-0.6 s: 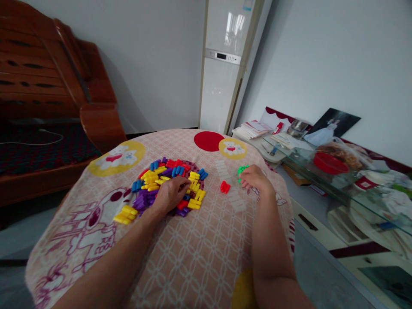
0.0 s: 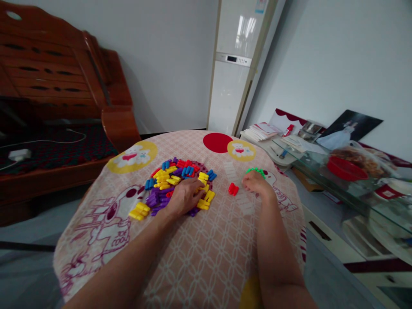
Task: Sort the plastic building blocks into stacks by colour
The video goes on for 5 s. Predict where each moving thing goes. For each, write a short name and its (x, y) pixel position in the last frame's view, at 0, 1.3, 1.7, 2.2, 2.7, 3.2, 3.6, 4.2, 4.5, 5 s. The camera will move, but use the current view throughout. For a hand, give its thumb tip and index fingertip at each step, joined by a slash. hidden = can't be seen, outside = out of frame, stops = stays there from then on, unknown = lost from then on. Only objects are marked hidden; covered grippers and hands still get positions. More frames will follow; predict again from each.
red plastic block: (233, 189) (223, 182) (222, 183) (223, 174) (226, 170) stops
red plastic block: hidden hidden hidden hidden hidden (177, 163) (206, 176) (230, 167) (228, 170) (229, 171)
left hand: (204, 191)/(206, 189) (217, 185)/(219, 176) (207, 179)/(203, 182) (176, 160)/(178, 159) (157, 188)/(158, 181) (175, 170)/(178, 165) (205, 175)/(206, 172) (188, 165)/(191, 164) (177, 163)/(179, 161) (186, 174)/(191, 174)
right hand: (245, 182)/(243, 187) (225, 181)/(222, 180) (224, 181)/(224, 182) (226, 176)/(227, 177) (226, 174)/(229, 172) (227, 169)/(225, 171) (209, 175)/(208, 178) (232, 167)/(231, 168) stops

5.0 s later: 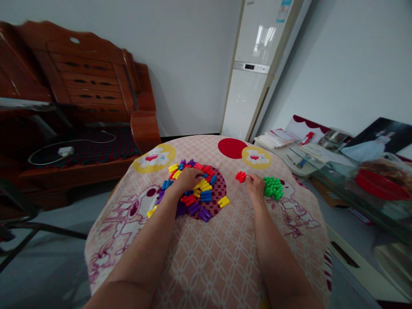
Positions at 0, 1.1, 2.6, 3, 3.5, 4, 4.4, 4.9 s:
red plastic block: hidden hidden (248, 171) (250, 176) (249, 180) (248, 180) (248, 180) hidden
red plastic block: hidden hidden (188, 167) hidden hidden hidden (194, 168) (220, 178)
left hand: (201, 178)/(206, 178) (180, 175)/(182, 167) (219, 172)/(221, 170) (198, 165)/(199, 163) (186, 164)/(190, 162) (189, 173)/(191, 165) (193, 169)/(195, 167) (218, 174)/(219, 172)
right hand: (248, 177)/(245, 178) (248, 177)/(244, 178) (249, 174)/(250, 173) (250, 178)/(250, 179) (249, 181)/(248, 181) (251, 181)/(249, 180) (253, 180)/(250, 179) (233, 177)/(232, 173)

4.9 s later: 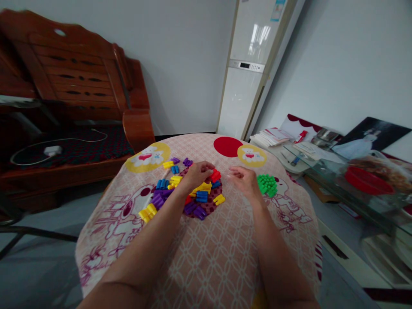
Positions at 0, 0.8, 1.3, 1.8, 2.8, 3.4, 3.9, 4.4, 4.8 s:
red plastic block: (215, 176) (222, 178) (240, 180) (239, 180) (240, 181) (240, 181) hidden hidden hidden
red plastic block: hidden hidden hidden hidden (202, 168) (204, 164) (227, 180) stops
left hand: (213, 173)/(215, 171) (217, 174)/(218, 176) (213, 171)/(214, 171) (215, 172)/(215, 172) (198, 174)/(202, 164) (202, 170)/(208, 167) (222, 182)/(227, 179) (224, 178)/(222, 177) (221, 178)/(225, 175)
right hand: (229, 175)/(227, 171) (222, 182)/(222, 181) (241, 182)/(242, 182) (239, 181)/(240, 181) (249, 174)/(247, 176) (248, 172)/(246, 172) (224, 181)/(222, 181) (224, 180)/(221, 181) (227, 179)/(223, 176)

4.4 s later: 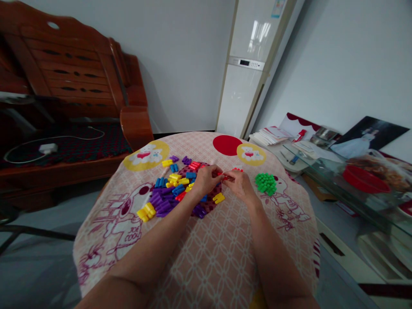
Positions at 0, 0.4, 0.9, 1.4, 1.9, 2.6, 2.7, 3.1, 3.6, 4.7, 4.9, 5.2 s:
red plastic block: (223, 176) (225, 177) (236, 176) (235, 176) hidden hidden hidden hidden hidden hidden hidden hidden
red plastic block: (194, 166) (194, 166) (194, 166) (194, 166) (195, 166) (219, 167) (223, 170) (231, 173) (241, 176) hidden hidden hidden
red plastic block: (181, 197) (181, 197) (181, 197) (181, 197) (181, 197) (181, 197) (181, 197) (181, 197) (181, 197) (182, 198) (188, 198) (216, 179)
left hand: (223, 176)/(222, 175) (221, 177)/(224, 173) (199, 164)/(202, 160) (190, 169)/(196, 165) (194, 172)/(198, 170) (217, 168)/(217, 166) (220, 169)/(218, 168) (224, 172)/(224, 171) (200, 163)/(200, 161) (191, 163)/(193, 163) (201, 168)/(203, 169) (215, 181)/(214, 184)
right hand: (223, 179)/(221, 180) (226, 178)/(222, 175) (238, 171)/(236, 172) (236, 173)/(235, 174) (252, 168)/(250, 170) (230, 171)/(227, 167) (229, 172)/(226, 167) (239, 172)/(235, 169) (248, 180)/(242, 179) (186, 201)/(182, 201) (196, 193)/(189, 194) (220, 179)/(213, 178)

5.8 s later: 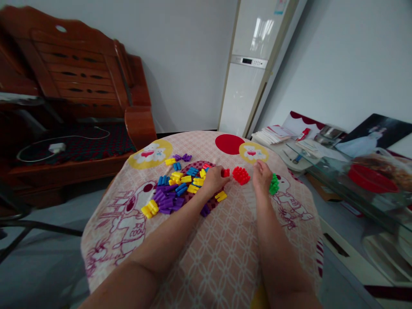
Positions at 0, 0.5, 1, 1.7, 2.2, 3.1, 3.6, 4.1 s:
red plastic block: (226, 173) (234, 174) (234, 174) (234, 175) hidden hidden hidden hidden
red plastic block: (206, 167) (206, 167) (206, 167) (205, 168) (230, 172) (239, 177) (242, 178) hidden
red plastic block: hidden hidden hidden hidden hidden hidden (212, 176) (224, 178)
left hand: (229, 177)/(224, 177) (236, 181)/(230, 175) (236, 180)/(231, 173) (205, 173)/(205, 171) (227, 176)/(227, 175) (211, 176)/(211, 178) (210, 179)/(212, 178) (223, 176)/(226, 174)
right hand: (256, 165)/(255, 161) (248, 169)/(246, 166) (247, 169)/(244, 167) (249, 169)/(246, 166) (232, 173)/(229, 171) (240, 179)/(240, 179) (254, 166)/(252, 169) (229, 175)/(227, 178)

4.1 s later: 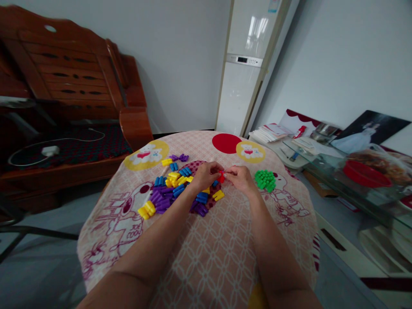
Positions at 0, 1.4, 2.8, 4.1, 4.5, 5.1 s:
yellow plastic block: hidden (205, 185) (227, 185) (273, 199) stops
yellow plastic block: (166, 161) (166, 161) (178, 158) (269, 200) (263, 193) (280, 190)
left hand: (220, 175)/(223, 173) (97, 129)/(95, 125) (179, 160)/(179, 156) (276, 208)/(272, 198) (262, 198)/(268, 188) (270, 195)/(271, 182)
right hand: (225, 174)/(224, 178) (202, 188)/(203, 182) (232, 186)/(230, 184) (280, 192)/(277, 199) (279, 190)/(275, 188) (284, 191)/(281, 192)

